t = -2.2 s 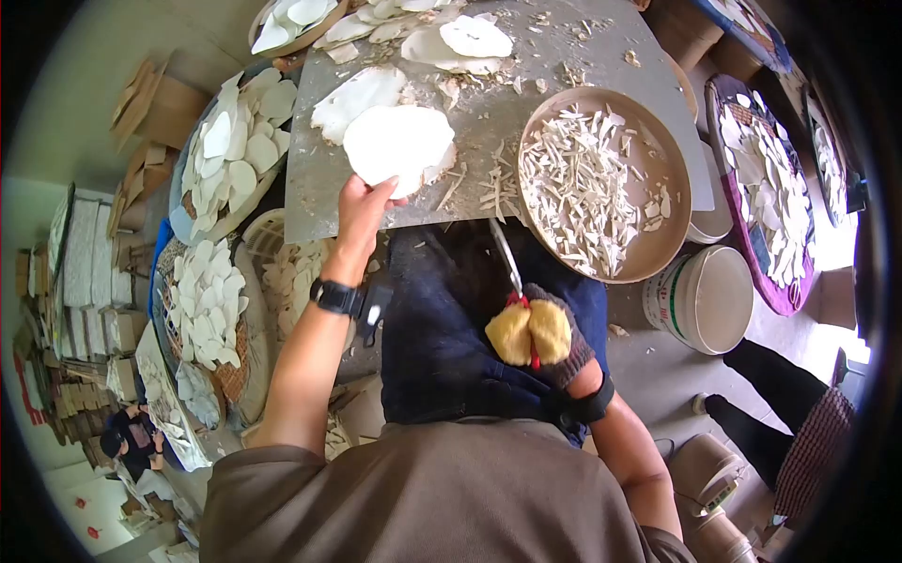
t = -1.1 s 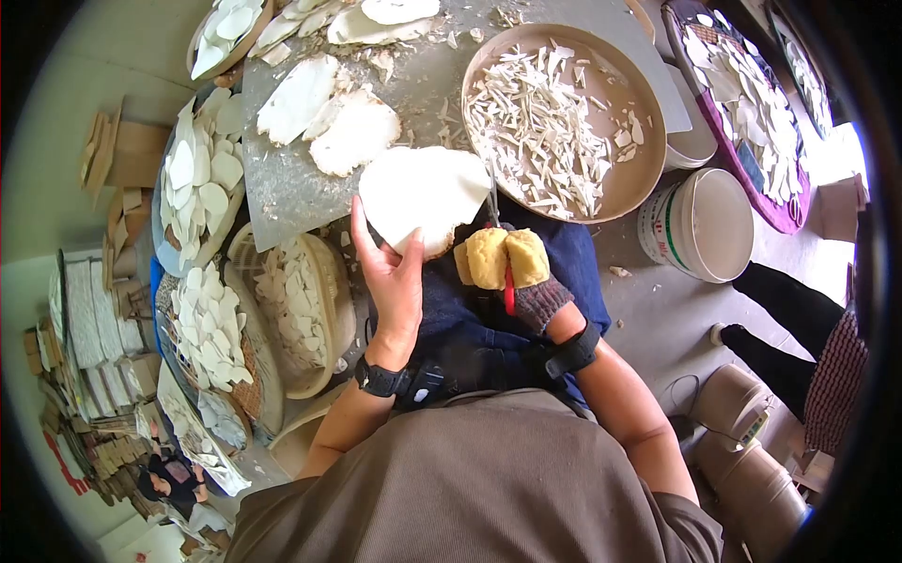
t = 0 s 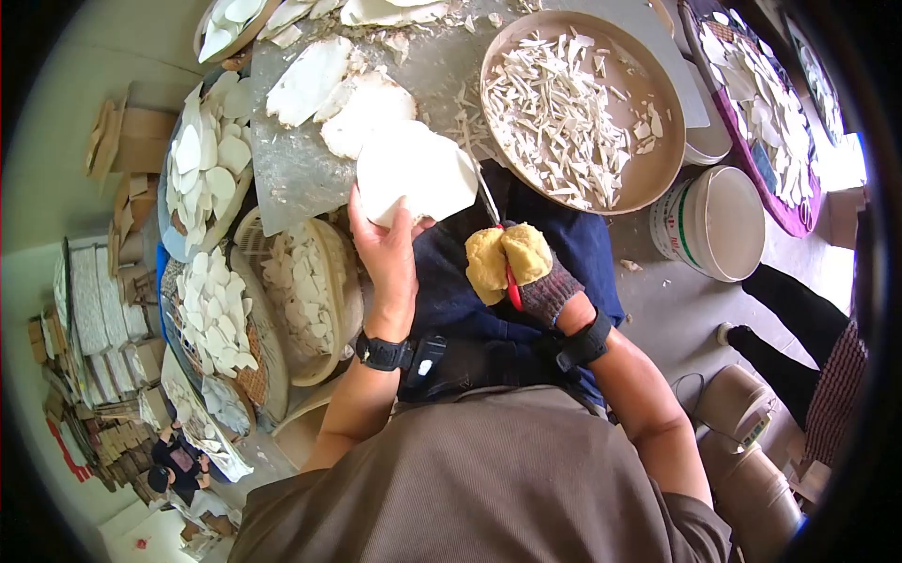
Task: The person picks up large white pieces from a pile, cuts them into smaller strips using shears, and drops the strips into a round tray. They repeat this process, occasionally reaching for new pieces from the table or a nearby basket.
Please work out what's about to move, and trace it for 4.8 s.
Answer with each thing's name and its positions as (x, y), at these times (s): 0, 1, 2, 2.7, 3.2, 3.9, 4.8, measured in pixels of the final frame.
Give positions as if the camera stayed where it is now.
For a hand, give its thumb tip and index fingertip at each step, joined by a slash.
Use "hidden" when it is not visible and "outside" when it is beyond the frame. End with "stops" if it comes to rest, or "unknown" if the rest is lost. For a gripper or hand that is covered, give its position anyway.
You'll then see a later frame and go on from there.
red shears with yellow padded handles: (500, 234) (506, 232) (517, 237) (511, 229) (532, 235) (523, 225) (500, 226)
rounded white slice: (416, 173) (430, 179) (443, 195) (442, 189) (446, 195) (444, 176) (428, 163)
left hand: (412, 203)/(363, 175) (420, 198)/(387, 157) (421, 219)/(412, 160) (428, 217)/(395, 176) (432, 228)/(406, 168) (415, 209)/(383, 182) (432, 177)/(435, 169)
right hand: (486, 264)/(479, 257) (494, 268)/(495, 258) (497, 275)/(497, 260) (499, 231)/(491, 253) (509, 266)/(516, 262) (508, 262)/(505, 241) (485, 252)/(486, 239)

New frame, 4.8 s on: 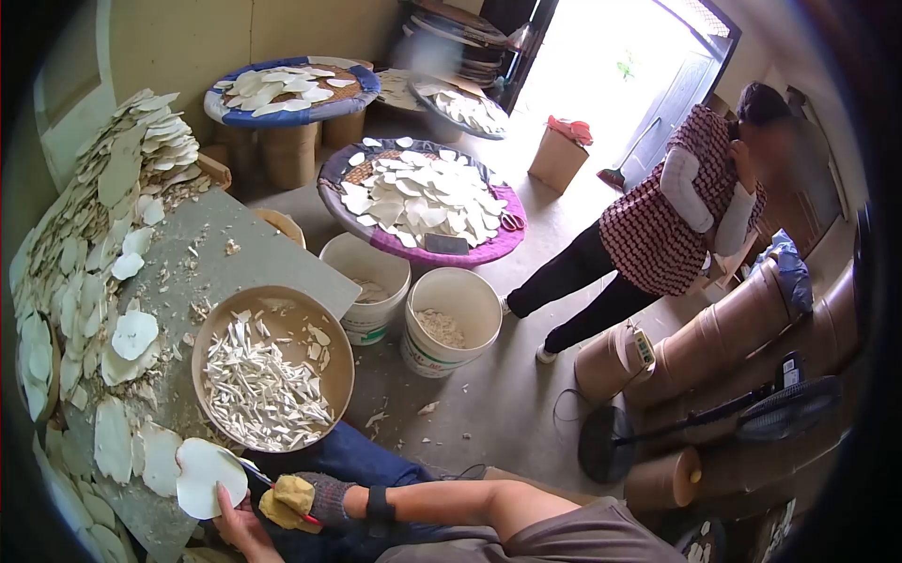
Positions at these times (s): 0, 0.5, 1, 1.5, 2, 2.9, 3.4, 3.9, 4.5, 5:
red shears with yellow padded handles: (275, 488) (276, 489) (273, 484) (275, 487) (286, 485) (288, 499) (297, 500) (288, 506) (282, 511) (312, 487)
rounded white slice: (210, 477) (214, 478) (219, 483) (218, 489) (225, 498) (216, 492) (216, 492) (188, 489) (190, 497) (147, 530)
left hand: (217, 486)/(218, 477) (227, 490)/(222, 477) (235, 493)/(223, 478) (231, 496)/(220, 481) (234, 506)/(224, 489) (214, 501)/(188, 481) (215, 499)/(190, 473) (185, 502)/(179, 493) (191, 510)/(191, 508) (141, 539)/(148, 534)
right hand: (280, 510)/(276, 501) (293, 514)/(279, 505) (288, 512)/(278, 504) (291, 519)/(276, 512) (298, 505)/(288, 500) (308, 524)/(298, 517) (310, 522)/(306, 517) (293, 497)/(287, 506) (293, 509)/(285, 518) (326, 472)/(311, 485)

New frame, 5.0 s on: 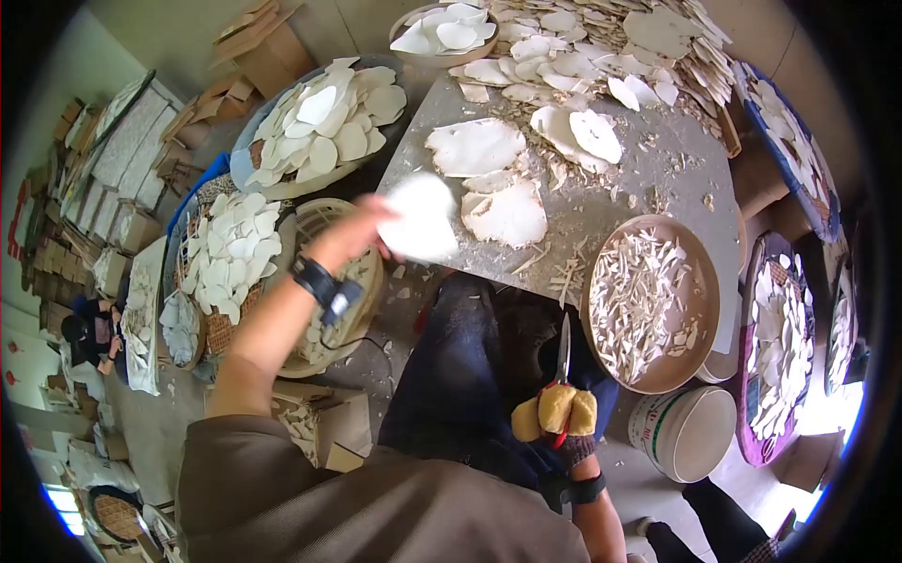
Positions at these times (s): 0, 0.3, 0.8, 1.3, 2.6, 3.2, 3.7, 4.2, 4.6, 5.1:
red shears with yellow padded handles: (560, 387) (539, 383) (541, 387) (530, 387) (551, 380) (532, 328) (526, 307) (556, 366) (584, 367) (589, 367)
large oblong white slice: (476, 146) (476, 146) (476, 133) (470, 79) (512, 220) (516, 231) (521, 223) (523, 206) (546, 309) (549, 290)
left hand: (403, 213)/(411, 218) (377, 147)/(384, 150) (451, 143)/(451, 146) (440, 104)/(439, 107) (470, 244)/(485, 240) (491, 246)/(497, 190) (490, 228)/(502, 196) (499, 223)/(506, 208) (518, 319)/(533, 301) (519, 289)/(519, 262)
right hand: (583, 397)/(562, 385) (547, 397)/(536, 385) (526, 405)/(523, 397) (519, 406)/(516, 395) (548, 397)/(542, 379) (508, 376)/(510, 350) (509, 325)/(515, 316) (547, 376)/(538, 367) (559, 379)/(560, 358) (566, 380)/(571, 366)

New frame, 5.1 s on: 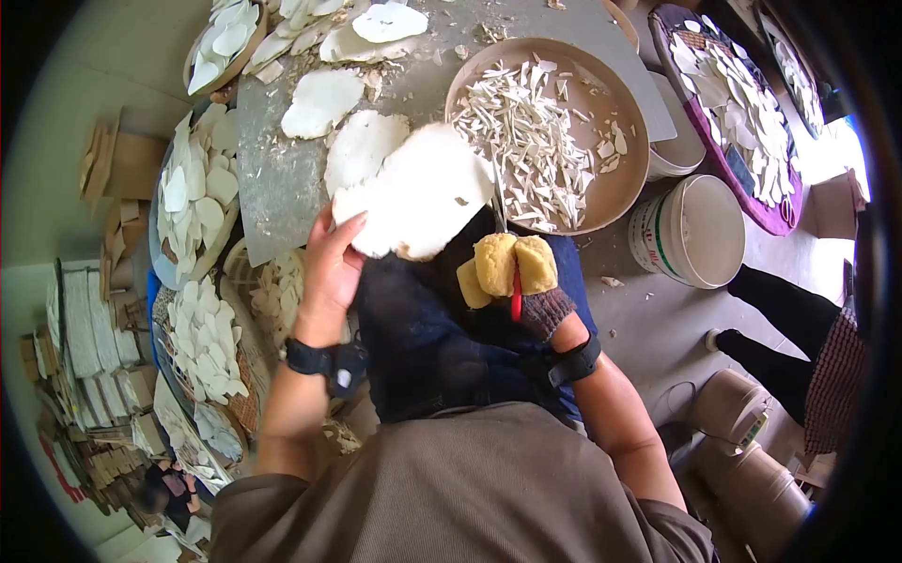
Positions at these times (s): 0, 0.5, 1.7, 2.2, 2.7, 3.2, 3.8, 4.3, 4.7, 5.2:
red shears with yellow padded handles: (506, 241) (508, 247) (472, 255) (473, 257) (470, 258) (468, 264) (471, 266) (461, 286) stops
large oblong white slice: (416, 193) (411, 182) (381, 220) (385, 221) (386, 209) (389, 207) (400, 214) (354, 211) (369, 209) (380, 221)
left hand: (362, 220)/(355, 193) (400, 211)/(356, 185) (367, 243)/(334, 209) (356, 235)/(320, 211) (374, 226)/(331, 192) (386, 226)/(344, 186) (393, 234)/(359, 187) (336, 204)/(340, 198) (354, 207)/(359, 201) (347, 206)/(345, 192)
right hand: (489, 269)/(485, 252) (492, 279)/(495, 267) (458, 291)/(453, 273) (458, 289)/(455, 277) (457, 295)/(451, 279) (459, 300)/(451, 283) (463, 299)/(456, 290) (481, 283)/(456, 279) (480, 290)/(456, 283) (474, 277)/(462, 282)

